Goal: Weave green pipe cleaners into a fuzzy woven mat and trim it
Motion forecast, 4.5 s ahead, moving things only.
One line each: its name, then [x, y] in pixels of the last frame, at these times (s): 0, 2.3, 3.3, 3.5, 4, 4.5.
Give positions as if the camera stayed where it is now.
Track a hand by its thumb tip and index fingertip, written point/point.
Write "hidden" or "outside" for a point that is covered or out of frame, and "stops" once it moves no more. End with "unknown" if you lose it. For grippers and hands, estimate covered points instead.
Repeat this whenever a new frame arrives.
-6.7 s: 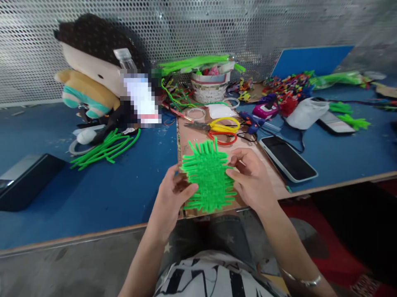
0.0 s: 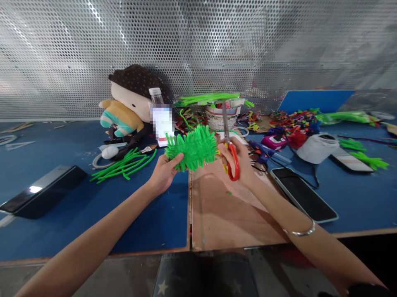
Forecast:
green woven pipe cleaner mat: [193, 148] [191, 146] [191, 148] [192, 150] [194, 154] [194, 156]
scissors with red and yellow handles: [228, 148] [223, 155] [224, 154] [218, 164] [224, 162] [224, 162]
left hand: [187, 154]/[186, 153] [183, 151]/[181, 149] [182, 151]/[179, 148] [182, 151]/[178, 147] [185, 153]/[181, 149] [186, 155]/[182, 149]
right hand: [220, 144]/[226, 144] [216, 150]/[214, 151] [218, 157]/[217, 151] [218, 164]/[215, 157] [214, 155]/[215, 147] [211, 158]/[215, 155]

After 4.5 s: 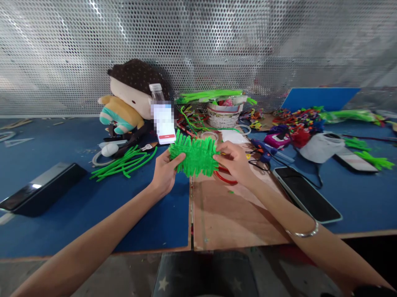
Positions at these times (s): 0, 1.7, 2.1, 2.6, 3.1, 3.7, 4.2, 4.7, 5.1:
green woven pipe cleaner mat: [196, 155] [189, 147] [187, 146] [188, 145] [188, 146] [189, 148] [190, 150] [192, 151] [193, 152]
left hand: [187, 153]/[183, 147] [189, 160]/[184, 175] [189, 159]/[190, 165] [191, 160]/[193, 164] [191, 159]/[194, 161] [191, 159]/[195, 158] [191, 160]/[195, 162] [195, 160]/[197, 157] [195, 162]/[198, 161]
right hand: [213, 157]/[217, 154] [206, 162]/[209, 157] [207, 163]/[201, 155] [203, 164]/[200, 152] [201, 168]/[200, 149] [199, 172]/[198, 153] [197, 175]/[198, 158] [198, 172]/[200, 153] [200, 172]/[200, 158]

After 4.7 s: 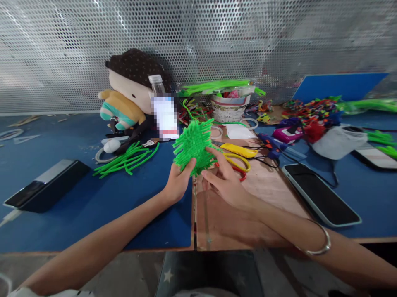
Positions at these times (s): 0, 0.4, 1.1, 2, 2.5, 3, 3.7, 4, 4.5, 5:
green woven pipe cleaner mat: [195, 148] [196, 150] [199, 151] [198, 152] [209, 163] [207, 168] [208, 173] [206, 167] [211, 172] [206, 163]
left hand: [198, 158]/[200, 155] [198, 160]/[201, 158] [200, 162]/[205, 159] [198, 156]/[198, 152] [207, 166]/[207, 160] [208, 167]/[206, 163] [209, 172]/[208, 167] [206, 165]/[205, 161] [208, 169]/[207, 167] [204, 162]/[202, 160]
right hand: [201, 171]/[203, 150] [203, 170]/[204, 155] [205, 168]/[204, 152] [229, 142]/[230, 139] [219, 149]/[218, 144] [222, 149]/[221, 146] [221, 152]/[222, 155] [219, 155]/[219, 142] [218, 153]/[219, 144] [215, 158]/[207, 154]

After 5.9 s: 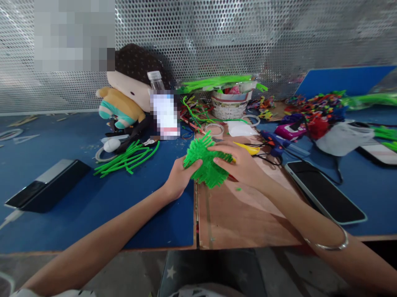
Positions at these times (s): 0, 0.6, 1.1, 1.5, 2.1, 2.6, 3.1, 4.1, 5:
green woven pipe cleaner mat: [208, 162] [208, 165] [211, 169] [213, 174] [213, 187] [210, 196] [215, 195] [215, 198] [215, 204]
left hand: [205, 160]/[203, 160] [205, 163]/[202, 166] [206, 167]/[203, 169] [208, 168]/[206, 166] [211, 178]/[212, 175] [213, 184]/[215, 180] [207, 169]/[210, 169] [204, 180]/[204, 176] [206, 181]/[204, 180]
right hand: [214, 158]/[206, 150] [215, 160]/[208, 154] [214, 162]/[207, 154] [216, 160]/[207, 153] [217, 159]/[214, 158] [214, 166]/[212, 168] [216, 164]/[216, 167] [220, 171]/[215, 171] [216, 179]/[213, 179]

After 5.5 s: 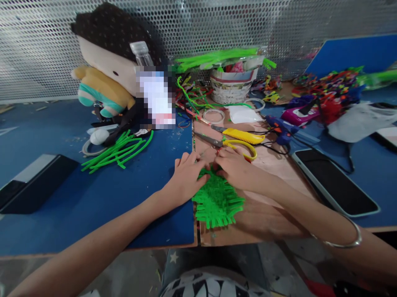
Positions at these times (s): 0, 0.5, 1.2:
right hand: [220, 171]/[217, 170] [214, 176]/[210, 166] [214, 169]/[215, 168]

